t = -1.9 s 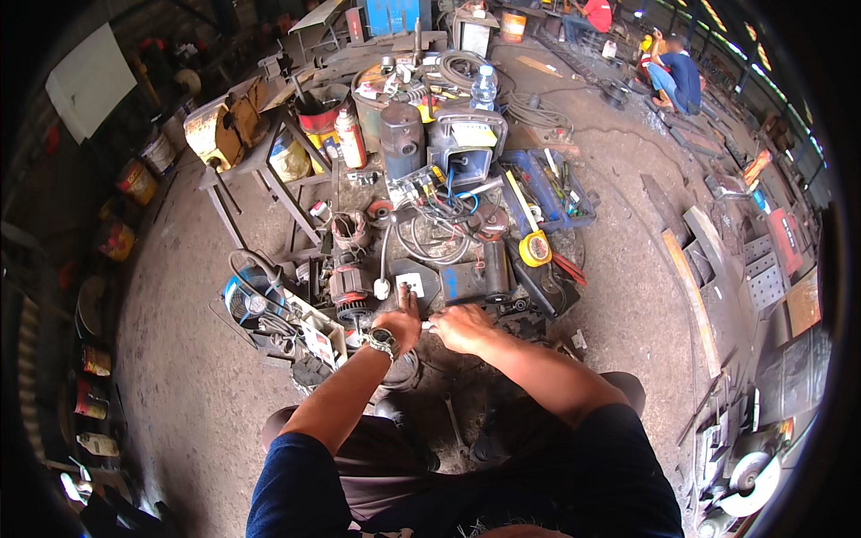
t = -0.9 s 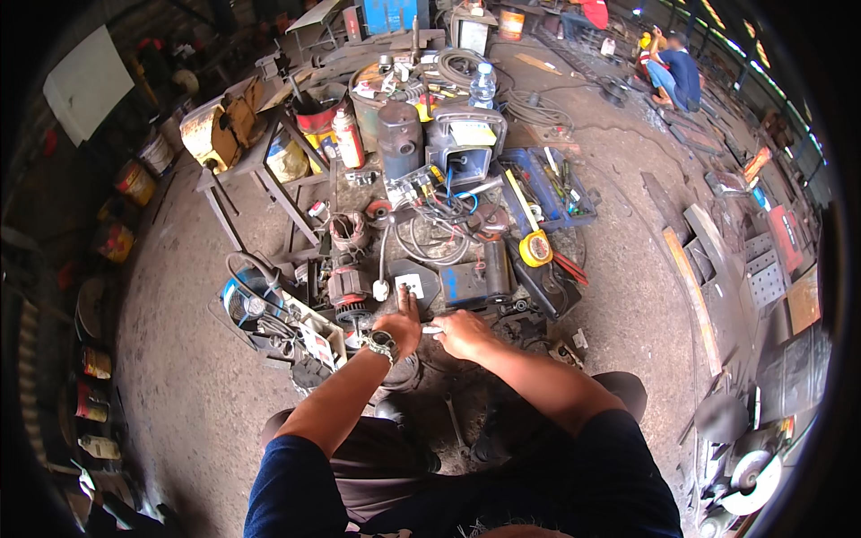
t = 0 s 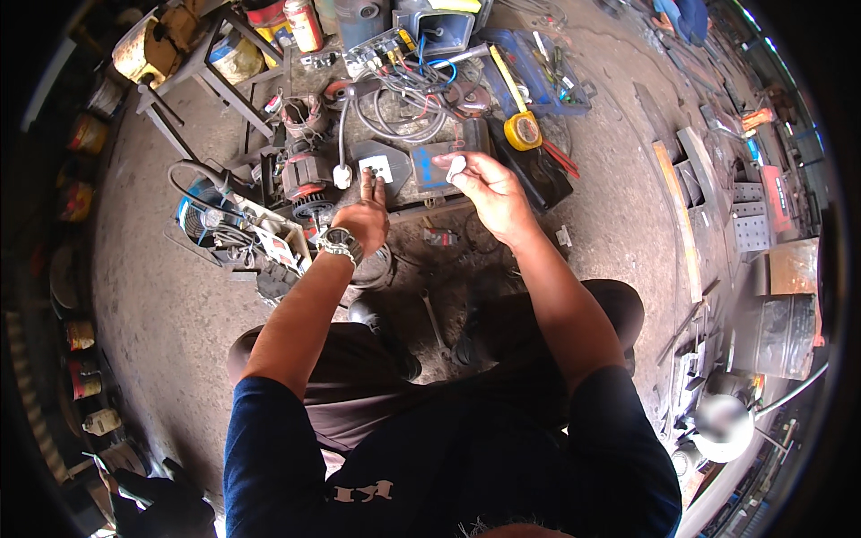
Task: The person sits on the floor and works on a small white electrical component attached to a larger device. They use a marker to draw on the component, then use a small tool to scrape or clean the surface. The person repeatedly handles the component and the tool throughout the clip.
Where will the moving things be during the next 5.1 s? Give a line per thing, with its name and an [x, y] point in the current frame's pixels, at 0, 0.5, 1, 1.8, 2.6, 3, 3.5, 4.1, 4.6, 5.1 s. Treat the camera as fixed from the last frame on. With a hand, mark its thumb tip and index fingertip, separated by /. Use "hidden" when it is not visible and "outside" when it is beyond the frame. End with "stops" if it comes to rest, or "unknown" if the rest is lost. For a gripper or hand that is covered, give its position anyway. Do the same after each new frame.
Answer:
white paint marker: [456, 168] [456, 174] [469, 175] [450, 143] [398, 152] [391, 149] stops
right hand: [453, 177]/[441, 159] [461, 174]/[441, 159] [471, 164]/[457, 151] [432, 156]/[439, 150] [391, 162]/[394, 152] [384, 160]/[387, 151] stops

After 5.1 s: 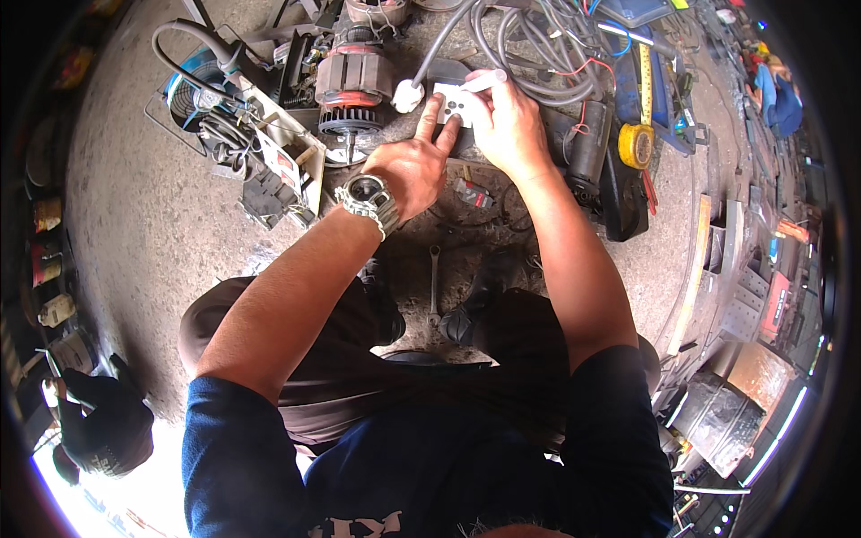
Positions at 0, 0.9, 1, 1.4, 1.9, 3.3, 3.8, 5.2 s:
white paint marker: [482, 83] [500, 98] [499, 98] [496, 95] [499, 96] [504, 98] [483, 101] [502, 99]
right hand: [464, 95]/[472, 81] [482, 104]/[491, 93] [480, 106]/[491, 94] [476, 105]/[488, 94] [479, 103]/[488, 91] [479, 105]/[493, 94] [466, 111]/[476, 99] [478, 105]/[490, 92]

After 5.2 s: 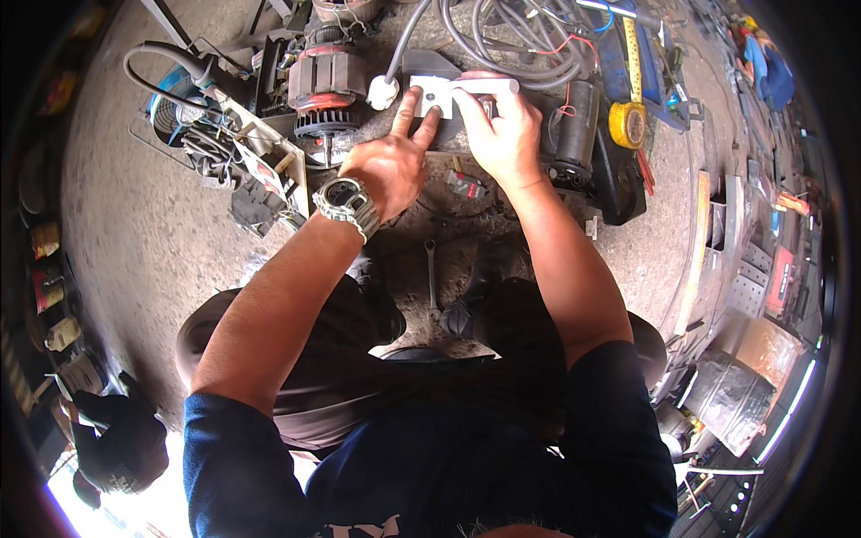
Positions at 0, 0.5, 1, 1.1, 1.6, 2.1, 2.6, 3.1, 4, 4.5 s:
white paint marker: [482, 86] [482, 86] [481, 85] [475, 84] [464, 84] [466, 84] [466, 84] [467, 83] [465, 84] [492, 94]

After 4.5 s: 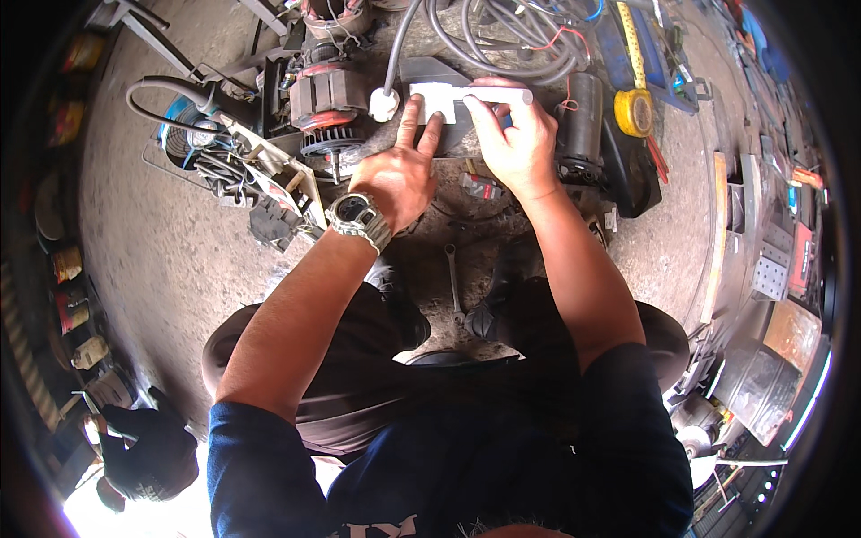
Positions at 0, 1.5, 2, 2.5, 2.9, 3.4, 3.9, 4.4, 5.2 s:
white paint marker: [492, 95] [479, 124] [478, 111] [478, 106] [472, 105] [461, 101] [458, 151] [492, 209] [495, 224]
white square template with holes: [432, 102] [432, 102] [432, 102] [432, 102] [432, 102] [431, 109] [428, 155] [464, 250] [466, 241]
white marker cap: hidden hidden hidden hidden hidden hidden hidden [418, 250] [441, 242]
left hand: [424, 173]/[431, 114] [422, 181]/[432, 117] [420, 174]/[424, 109] [420, 175]/[423, 109] [420, 175]/[425, 109] [420, 181]/[419, 116] [417, 211]/[405, 153] [439, 239]/[440, 224] [453, 229]/[451, 224]
right hand: [467, 104]/[482, 88] [462, 114]/[451, 106] [461, 97]/[451, 89] [459, 86]/[457, 83] [457, 84]/[455, 80] [446, 89]/[440, 86] [441, 157]/[454, 156] [486, 229]/[493, 224] [485, 239]/[495, 236]

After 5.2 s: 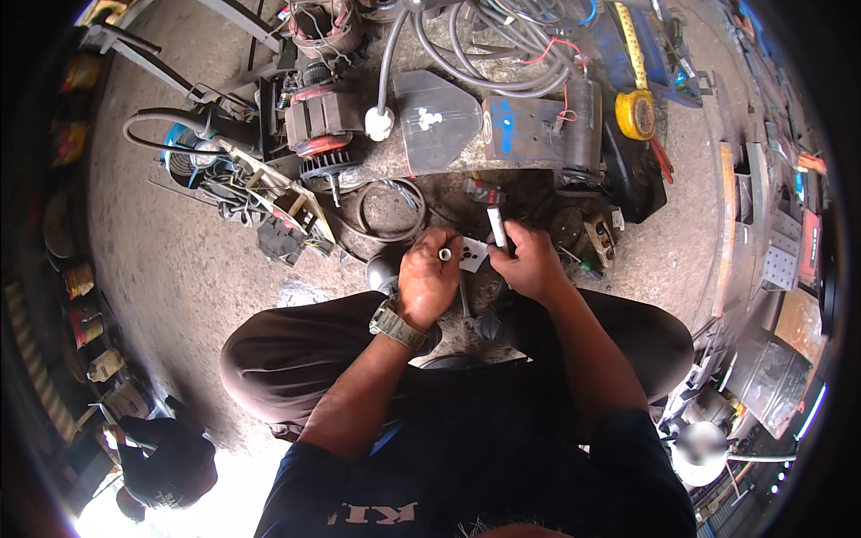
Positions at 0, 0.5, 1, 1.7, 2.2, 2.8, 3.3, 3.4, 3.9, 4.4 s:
white paint marker: [499, 234] [501, 229] [516, 226] [513, 226] [514, 226] [518, 224] [513, 245] [501, 240] [466, 204] [448, 138]
white square template with holes: [470, 254] [470, 243] [479, 239] [473, 239] [474, 240] [456, 223] [450, 207] [448, 206] [444, 196] [432, 129]
white marker cap: [445, 254] [439, 249] [446, 258] [439, 260] [438, 260] [416, 249] [406, 232] [406, 229] [406, 217] [405, 217]
left hand: [457, 241]/[455, 236] [452, 234]/[450, 230] [459, 245]/[455, 242] [454, 245]/[452, 243] [455, 245]/[452, 244] [436, 232]/[439, 230] [426, 212]/[431, 216] [426, 211]/[431, 215] [424, 201]/[426, 205] [414, 194]/[401, 168]
right hand: [490, 250]/[499, 245] [489, 240]/[498, 236] [499, 235]/[502, 231] [494, 235]/[497, 231] [495, 236]/[497, 230] [495, 233]/[497, 222] [483, 245]/[482, 186] [480, 245]/[474, 181] [464, 222]/[452, 171] [449, 152]/[445, 109]

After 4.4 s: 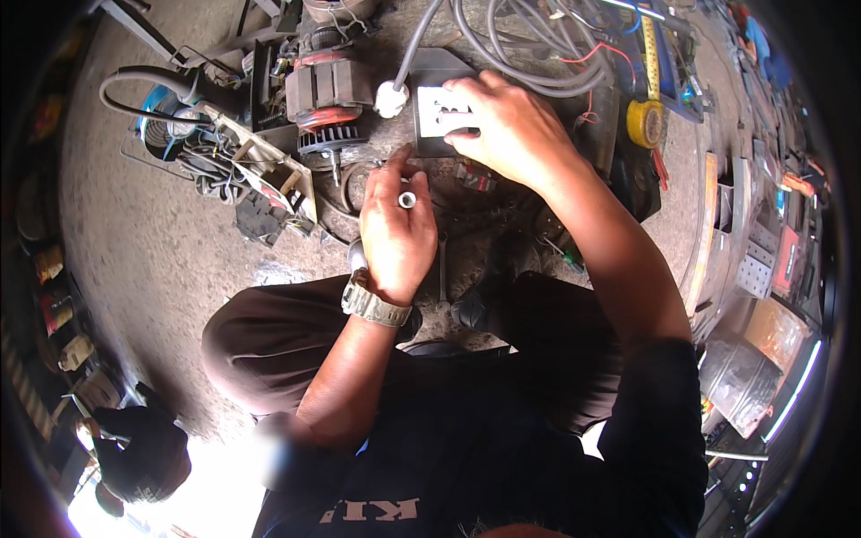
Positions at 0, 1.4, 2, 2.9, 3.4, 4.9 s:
white paint marker: [459, 121] [534, 188] [527, 238] [666, 46] [667, 38] hidden
white marker cap: [406, 200] [455, 217] [482, 269] hidden hidden hidden
left hand: [417, 177]/[406, 148] [471, 215]/[456, 211] [505, 285]/[498, 273] [392, 261]/[386, 230] [411, 280]/[401, 247] [413, 137]/[417, 144]
right hand: [458, 136]/[458, 91] [524, 163]/[509, 182] [511, 262]/[506, 256] [656, 37]/[659, 50] [662, 40]/[660, 45] [496, 199]/[493, 180]

